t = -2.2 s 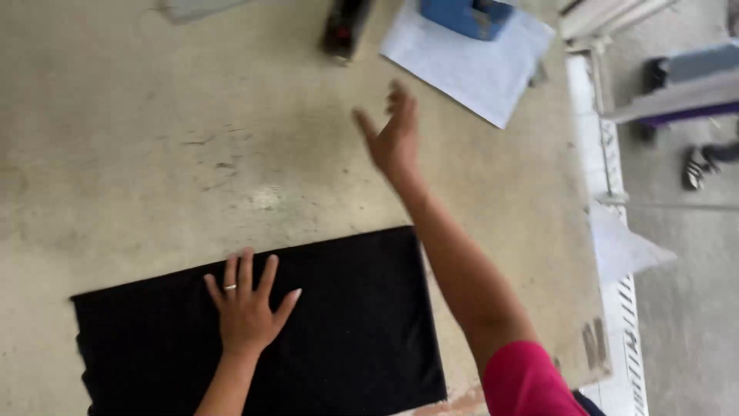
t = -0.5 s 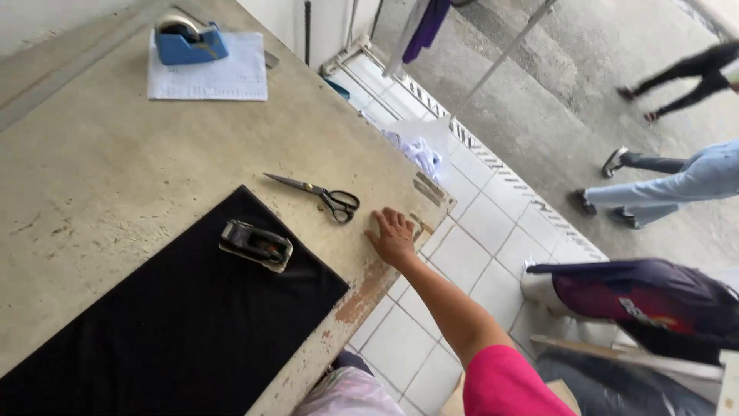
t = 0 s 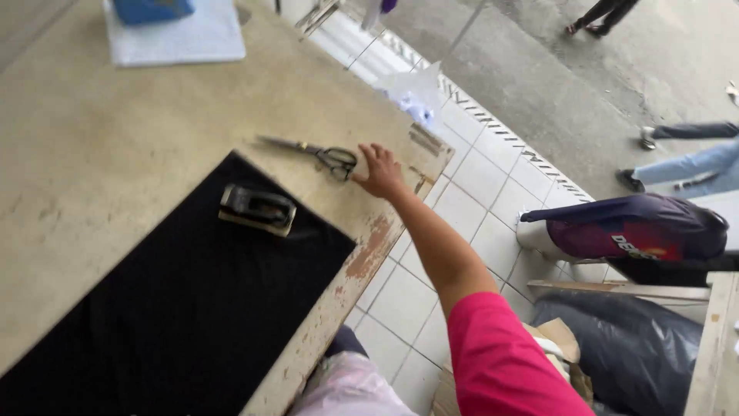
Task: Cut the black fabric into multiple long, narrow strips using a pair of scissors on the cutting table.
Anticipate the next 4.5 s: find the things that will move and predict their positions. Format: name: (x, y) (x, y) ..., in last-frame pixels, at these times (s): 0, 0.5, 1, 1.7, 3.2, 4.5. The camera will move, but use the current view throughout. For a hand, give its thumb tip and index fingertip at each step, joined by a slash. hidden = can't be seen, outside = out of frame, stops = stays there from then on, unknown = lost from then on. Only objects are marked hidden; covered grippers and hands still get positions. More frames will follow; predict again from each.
black-handled tailor scissors: (314, 151) (310, 154) (333, 294) outside outside outside
folded black fabric sheet: (173, 310) (173, 310) (173, 310) (173, 310) (154, 355) (133, 364)
right hand: (349, 177)/(358, 145) (341, 174)/(336, 160) (350, 321)/(366, 328) outside outside outside

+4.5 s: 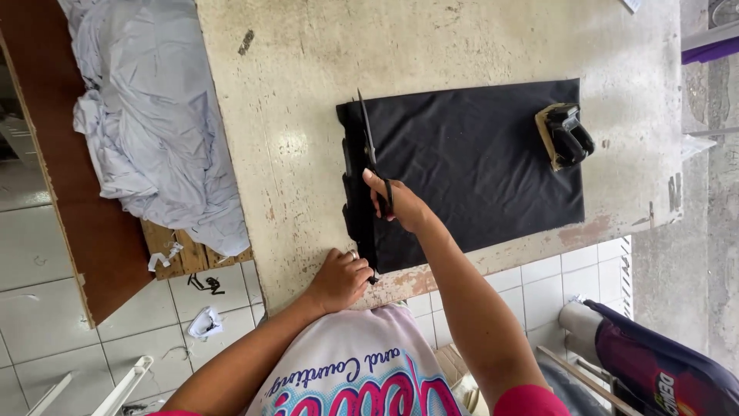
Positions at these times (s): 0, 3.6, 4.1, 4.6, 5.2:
black-handled tailor scissors: (372, 159) (643, 369) (634, 383) (535, 367) (482, 313)
folded black fabric sheet: (468, 168) (484, 169) stops
ragged black fabric scrap: (356, 194) (617, 176) (617, 176) hidden hidden
right hand: (363, 175)/(374, 202) (636, 385)/(645, 397) (633, 399)/(639, 411) (541, 392)/(542, 388) (498, 338)/(504, 338)

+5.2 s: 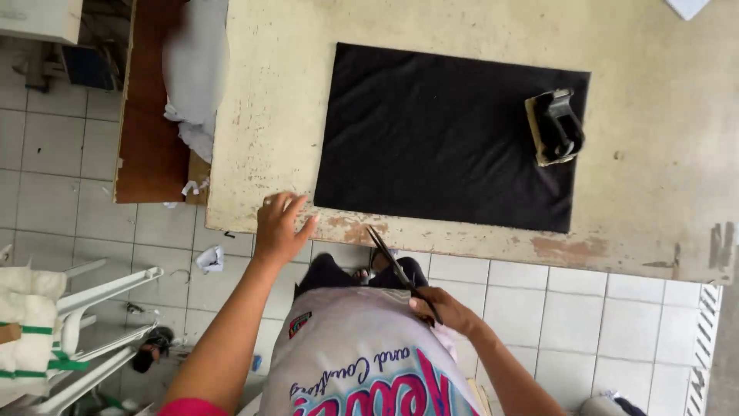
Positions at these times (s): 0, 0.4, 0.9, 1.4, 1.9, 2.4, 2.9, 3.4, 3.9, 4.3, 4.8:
black-handled tailor scissors: (400, 273) (364, 235) (342, 239) (339, 233) (341, 198) (339, 173) (344, 152) (346, 124) (349, 92) (354, 80) (356, 236)
narrow black fabric strip: hidden hidden hidden hidden hidden hidden hidden (332, 111) (332, 111) (332, 111) (314, 121)
left hand: (316, 215)/(307, 196) (328, 189)/(331, 147) (323, 195)/(329, 147) (324, 196)/(329, 146) (324, 197)/(329, 144) (323, 198)/(327, 146) (323, 198)/(328, 147) (324, 196)/(325, 143) (322, 196)/(324, 143) (321, 197)/(325, 145) (309, 191)/(308, 142)
right hand: (404, 301)/(416, 309) (347, 272)/(356, 278) (317, 265)/(332, 276) (314, 257)/(329, 275) (313, 219)/(329, 241) (314, 194)/(325, 216) (323, 175)/(331, 195) (328, 142)/(337, 163) (334, 104)/(341, 134) (335, 104)/(349, 125) (344, 261)/(352, 277)

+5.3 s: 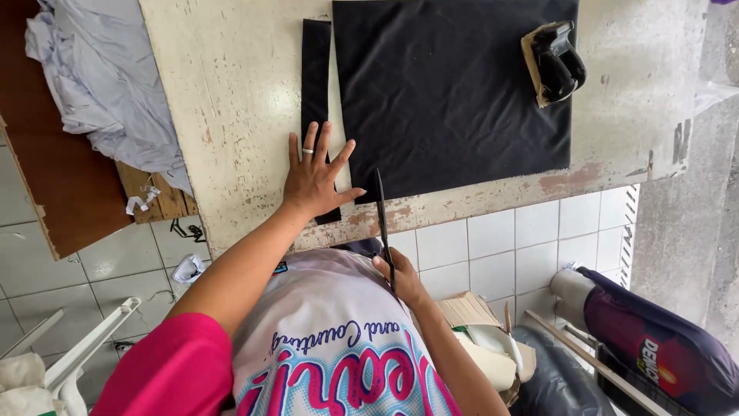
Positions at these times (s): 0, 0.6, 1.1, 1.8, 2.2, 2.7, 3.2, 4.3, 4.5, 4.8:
black-handled tailor scissors: (385, 231) (382, 211) (380, 182) (375, 137) (373, 111) (373, 88) (371, 65) (408, 226) (403, 223) (405, 211)
left hand: (364, 191)/(354, 138) (363, 195)/(353, 138) (362, 196)/(357, 143) (361, 194)/(357, 144) (362, 193)/(356, 144) (362, 193)/(356, 145) (361, 194)/(355, 145) (385, 189)/(379, 136) stops
right hand: (372, 258)/(380, 268) (366, 240)/(381, 254) (363, 214)/(380, 230) (360, 166)/(378, 185) (356, 136)/(374, 158) (359, 117)/(377, 139) (360, 83)/(373, 113) (400, 258)/(404, 265) (391, 251)/(397, 265) (389, 239)/(402, 252)

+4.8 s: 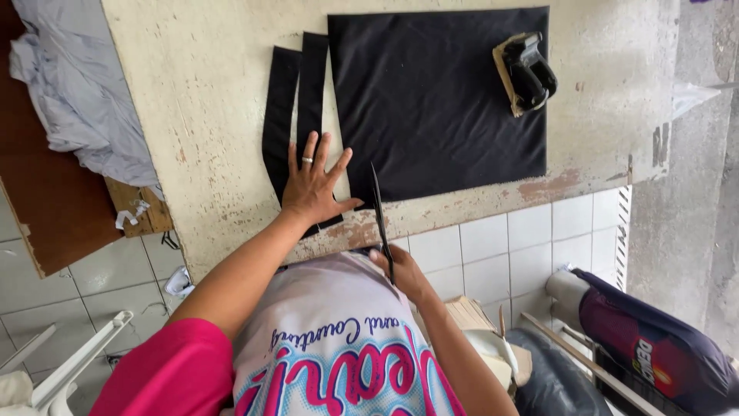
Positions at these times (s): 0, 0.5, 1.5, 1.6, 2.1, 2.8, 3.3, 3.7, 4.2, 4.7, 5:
black-handled tailor scissors: (380, 222) (377, 187) (370, 141) (371, 138) (365, 104) (362, 62) (348, 58) (365, 208) (437, 271) (411, 242) (402, 224)
left hand: (359, 202)/(350, 147) (359, 202)/(350, 146) (360, 200)/(354, 148) (361, 200)/(354, 149) (360, 201)/(352, 149) (360, 203)/(352, 151) (353, 205)/(343, 156) (335, 207)/(323, 156) (377, 205)/(366, 171) (381, 186)/(378, 151) (383, 185)/(379, 147)
right hand: (364, 251)/(379, 263) (359, 219)/(373, 235) (355, 170)/(372, 189) (355, 167)/(374, 185) (351, 127)/(368, 151) (347, 79)/(361, 114) (322, 83)/(344, 111) (356, 237)/(369, 243) (441, 304)/(448, 306) (404, 270)/(405, 277) (396, 249)/(396, 263)

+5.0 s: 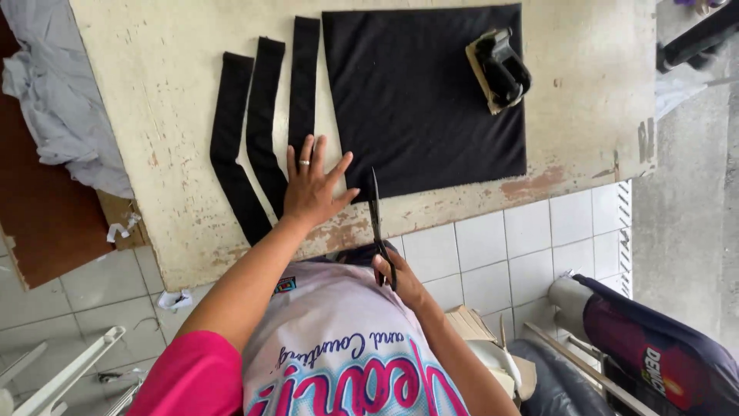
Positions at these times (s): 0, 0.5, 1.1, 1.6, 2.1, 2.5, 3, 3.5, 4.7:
black-handled tailor scissors: (379, 231) (376, 208) (371, 190) (369, 167) (364, 131) (361, 110) (358, 81) (355, 54) (520, 44)
black tape dispenser: (499, 70) (499, 70) (499, 70) (499, 70) (499, 70) (499, 70) (499, 70) (499, 70) (514, 70)
folded black fabric sheet: (427, 101) (427, 101) (427, 101) (427, 101) (427, 101) (427, 101) (427, 101) (427, 101) (460, 70)
left hand: (357, 191)/(350, 153) (356, 193)/(347, 149) (355, 194)/(350, 153) (356, 193)/(349, 155) (356, 194)/(348, 157) (355, 195)/(347, 158) (355, 196)/(346, 161) (355, 196)/(347, 160) (441, 60)/(417, 2)
right hand: (372, 257)/(373, 271) (358, 244)/(375, 256) (356, 219)/(376, 233) (353, 198)/(373, 213) (349, 156)/(366, 177) (347, 137)/(364, 159) (343, 104)/(361, 131) (343, 74)/(357, 108) (506, 87)/(533, 69)

